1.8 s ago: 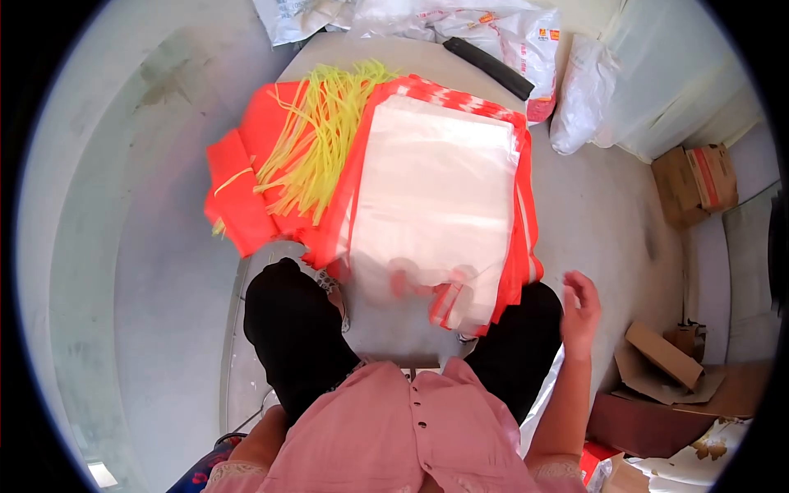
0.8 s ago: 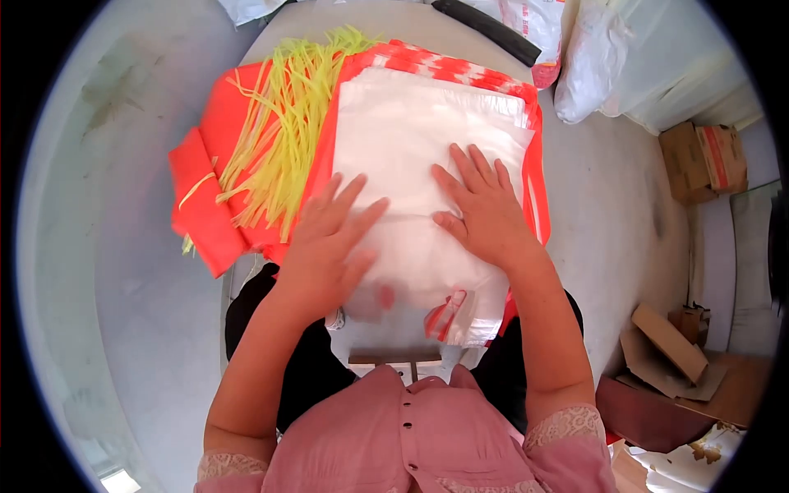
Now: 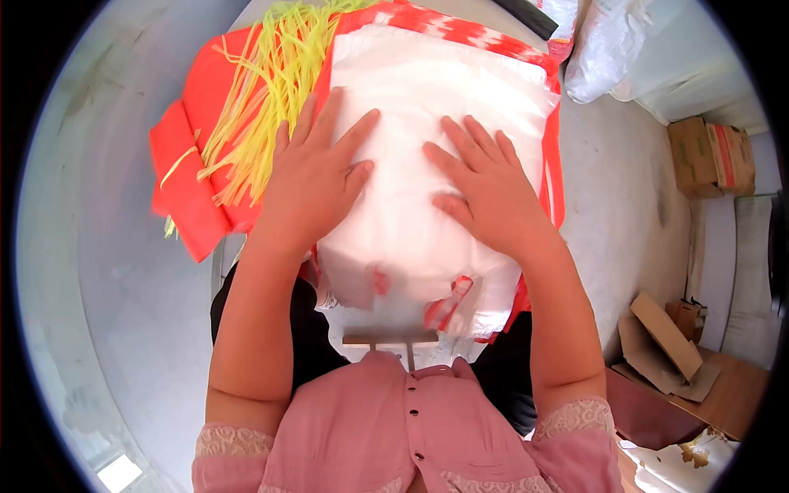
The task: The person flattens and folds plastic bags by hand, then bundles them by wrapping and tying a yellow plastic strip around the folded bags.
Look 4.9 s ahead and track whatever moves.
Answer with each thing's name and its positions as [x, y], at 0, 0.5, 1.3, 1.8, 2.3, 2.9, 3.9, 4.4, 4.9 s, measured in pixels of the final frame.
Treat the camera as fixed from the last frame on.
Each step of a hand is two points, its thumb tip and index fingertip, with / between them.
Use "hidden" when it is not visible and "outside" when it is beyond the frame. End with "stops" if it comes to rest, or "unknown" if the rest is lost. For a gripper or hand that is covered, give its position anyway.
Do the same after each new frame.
left hand: [368, 165]/[378, 116] [390, 186]/[404, 135] [389, 223]/[412, 191] [403, 260]/[416, 240] [402, 249]/[413, 246] [321, 193]/[309, 160] [346, 309]/[365, 240] [383, 255]/[394, 210] [383, 266]/[402, 249]
right hand: [439, 192]/[432, 144] [458, 276]/[450, 256] [451, 280]/[448, 275] [459, 267]/[460, 262] [440, 283]/[435, 247] [462, 260]/[449, 230] [452, 275]/[435, 256] [441, 298]/[447, 295] [445, 301]/[450, 295]

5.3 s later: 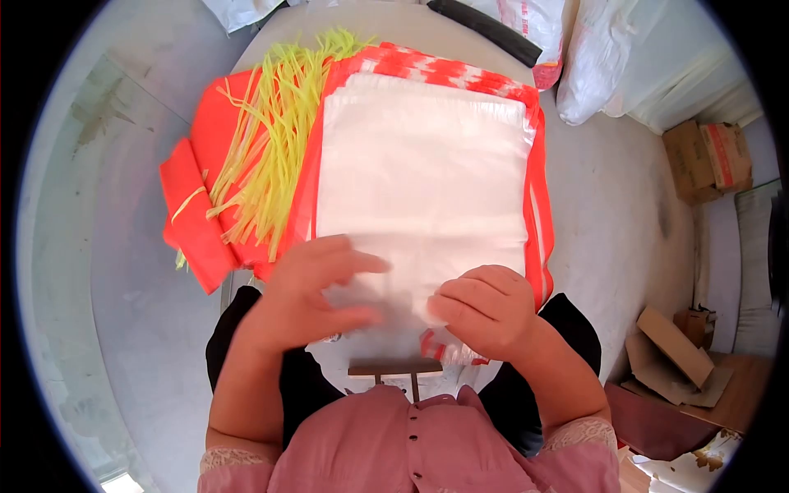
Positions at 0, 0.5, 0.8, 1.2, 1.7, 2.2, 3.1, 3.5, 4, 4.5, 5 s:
bunch of white plastic bags: [422, 195] [429, 198] [418, 214] [412, 217] [414, 229] [589, 302] [410, 187] [413, 197] [404, 200] [412, 209] [425, 216]
left hand: [369, 310]/[381, 269] [393, 297]/[408, 267] [347, 267]/[339, 245] [336, 286]/[329, 268] [269, 310]/[272, 271] [406, 365]/[423, 350] [392, 301]/[410, 307] [399, 317]/[417, 323] [390, 306]/[415, 313] [375, 294]/[393, 307] [373, 284]/[405, 301]
right hand: [447, 314]/[437, 302] [499, 310]/[476, 251] [496, 281]/[473, 223] [504, 242]/[471, 205] [513, 219]/[492, 192] [710, 208]/[708, 199] [394, 161]/[377, 125] [396, 189]/[385, 147] [401, 236]/[385, 209] [474, 270]/[472, 240] [488, 320]/[512, 261]

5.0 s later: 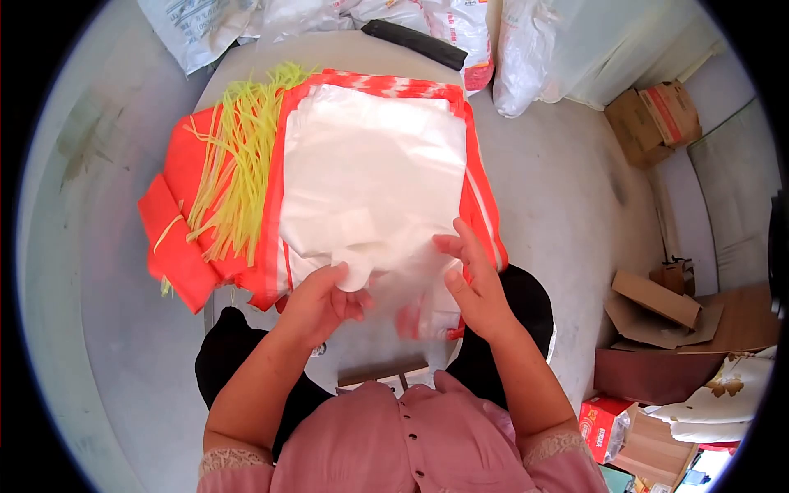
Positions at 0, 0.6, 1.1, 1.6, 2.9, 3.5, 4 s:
bunch of white plastic bags: [372, 197] [371, 209] [371, 200] [373, 205] [353, 190] [357, 187] [358, 184]
left hand: [339, 261]/[369, 274] [343, 259]/[380, 263] [332, 251]/[391, 270] [337, 252]/[382, 266] [349, 290]/[337, 308] [357, 304]/[357, 287] [346, 287]/[358, 260]
right hand: [443, 274]/[454, 223] [456, 322]/[462, 269] [453, 272]/[471, 238] [419, 309]/[452, 260] [364, 248]/[349, 228] [352, 241]/[346, 217] [368, 266]/[362, 246]

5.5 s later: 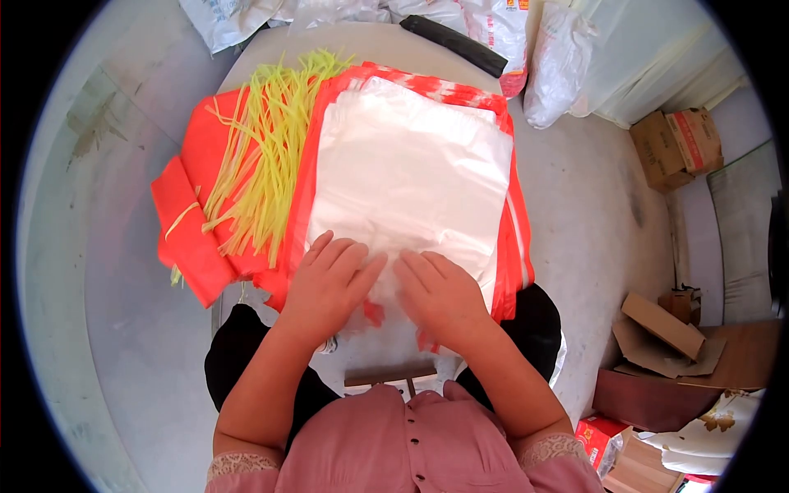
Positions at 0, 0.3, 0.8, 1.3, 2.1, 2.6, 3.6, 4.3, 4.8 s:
bunch of white plastic bags: [409, 187] [410, 186] [413, 186] [412, 226] [419, 228] [427, 228] [428, 244] [423, 225] [418, 223]
left hand: [360, 281]/[378, 257] [358, 278]/[379, 255] [369, 276]/[379, 250] [363, 289]/[361, 268] [353, 250]/[332, 235] [356, 282]/[373, 250] [345, 269]/[342, 240] [339, 222]/[340, 223] [360, 226]/[347, 196]
right hand: [412, 294]/[402, 261] [409, 287]/[398, 261] [417, 283]/[409, 253] [466, 277]/[460, 264] [493, 282]/[470, 255] [507, 282]/[488, 250] [502, 263]/[492, 249] [501, 214]/[500, 201] [495, 215]/[491, 205]

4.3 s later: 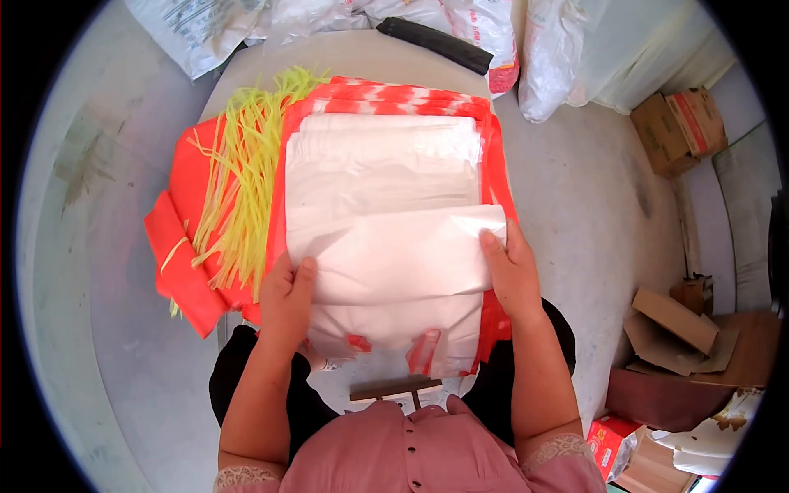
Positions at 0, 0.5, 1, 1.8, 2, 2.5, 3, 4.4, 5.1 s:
bunch of white plastic bags: [397, 255] [390, 254] [395, 250] [416, 248] [419, 252] [414, 256] [402, 242] [407, 243] [409, 252]
left hand: [309, 259]/[312, 258] [327, 265]/[308, 237] [393, 273]/[409, 241] [396, 253]/[363, 198] [403, 270]/[370, 205] [418, 288]/[386, 225] [434, 305]/[413, 239] [426, 318]/[438, 269] [425, 352]/[446, 307]
right hand: [483, 236]/[484, 219] [478, 235]/[474, 223] [497, 226]/[482, 217] [460, 271]/[468, 223] [467, 261]/[472, 221] [439, 235]/[460, 182] [398, 205]/[416, 153] [402, 197]/[401, 152] [416, 243]/[444, 167]

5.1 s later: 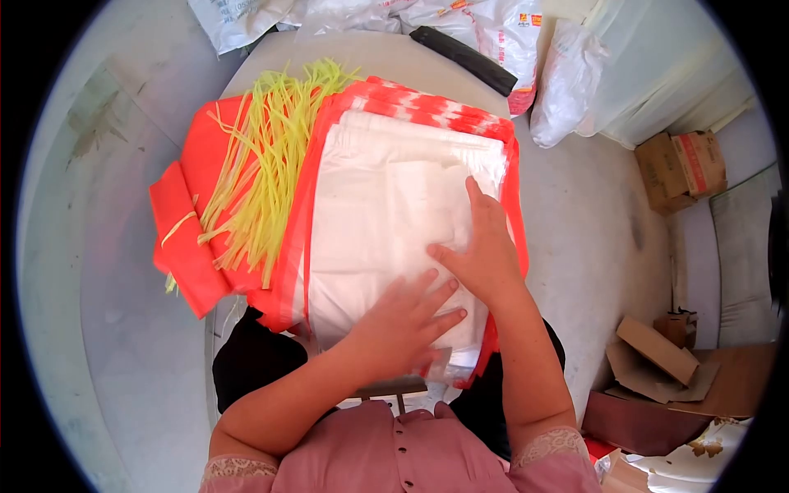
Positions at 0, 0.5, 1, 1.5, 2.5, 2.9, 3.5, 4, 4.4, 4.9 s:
bunch of white plastic bags: [432, 255] [427, 252] [435, 239] [427, 235] [458, 239] [468, 241] [455, 249] [462, 265] [454, 257] [458, 256]
yellow plastic strip: hidden hidden hidden hidden hidden [256, 184] [369, 189] [397, 198] [387, 236] [396, 235]
left hand: [434, 353]/[461, 311] [396, 276]/[385, 230] [418, 265]/[406, 228] [428, 260]/[399, 220] [279, 211]/[281, 203] [255, 194]/[268, 202] [388, 216]/[433, 239] [448, 286]/[433, 247] [440, 271]/[424, 232] [438, 269]/[428, 235]
right hand: [438, 248]/[473, 180] [433, 245]/[475, 171] [443, 233]/[499, 166] [427, 258]/[464, 193] [463, 241]/[493, 181] [470, 235]/[491, 185] [476, 229]/[469, 190] [470, 260]/[495, 208] [500, 265]/[502, 227] [519, 274]/[517, 274]

